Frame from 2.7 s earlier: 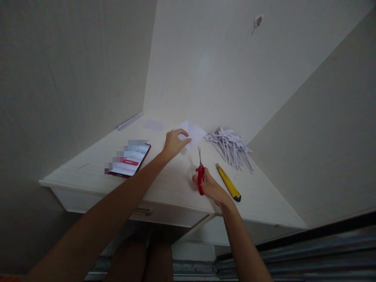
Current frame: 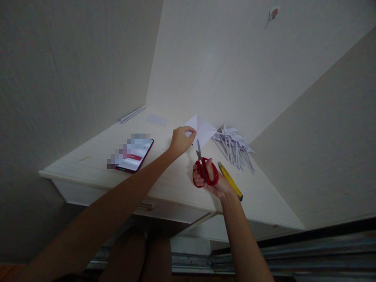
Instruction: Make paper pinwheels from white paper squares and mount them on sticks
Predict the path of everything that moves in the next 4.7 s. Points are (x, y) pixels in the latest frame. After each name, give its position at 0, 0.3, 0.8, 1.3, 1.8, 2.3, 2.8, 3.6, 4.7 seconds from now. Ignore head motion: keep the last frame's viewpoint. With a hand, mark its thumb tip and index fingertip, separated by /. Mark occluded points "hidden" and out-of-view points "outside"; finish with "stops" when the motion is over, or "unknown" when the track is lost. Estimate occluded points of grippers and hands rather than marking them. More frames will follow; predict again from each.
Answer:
red-handled scissors: (202, 163) (202, 163) (202, 163) (202, 163) (202, 162) (202, 162) (206, 166) (226, 158) (218, 170)
creased white paper square: (199, 131) (199, 131) (198, 131) (198, 130) (197, 131) (197, 130) (196, 129) (209, 143) (201, 133)
left hand: (196, 133)/(197, 134) (195, 133)/(197, 134) (195, 133)/(197, 133) (195, 133)/(196, 133) (194, 132)/(196, 133) (194, 132)/(195, 133) (192, 131)/(193, 131) (203, 144)/(205, 140) (199, 141)/(198, 134)
right hand: (207, 158)/(197, 169) (206, 157)/(198, 170) (205, 157)/(195, 170) (204, 156)/(195, 170) (204, 156)/(195, 170) (204, 155)/(197, 170) (206, 159)/(201, 175) (217, 153)/(222, 155) (209, 173)/(214, 179)

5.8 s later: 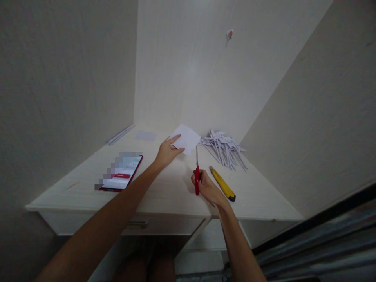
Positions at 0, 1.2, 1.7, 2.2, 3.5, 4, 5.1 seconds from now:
right hand: (190, 176)/(195, 175) (202, 174)/(188, 180) (202, 167)/(188, 174) (202, 167)/(187, 174) (199, 166)/(189, 175) (200, 166)/(190, 176) (197, 164)/(190, 176)

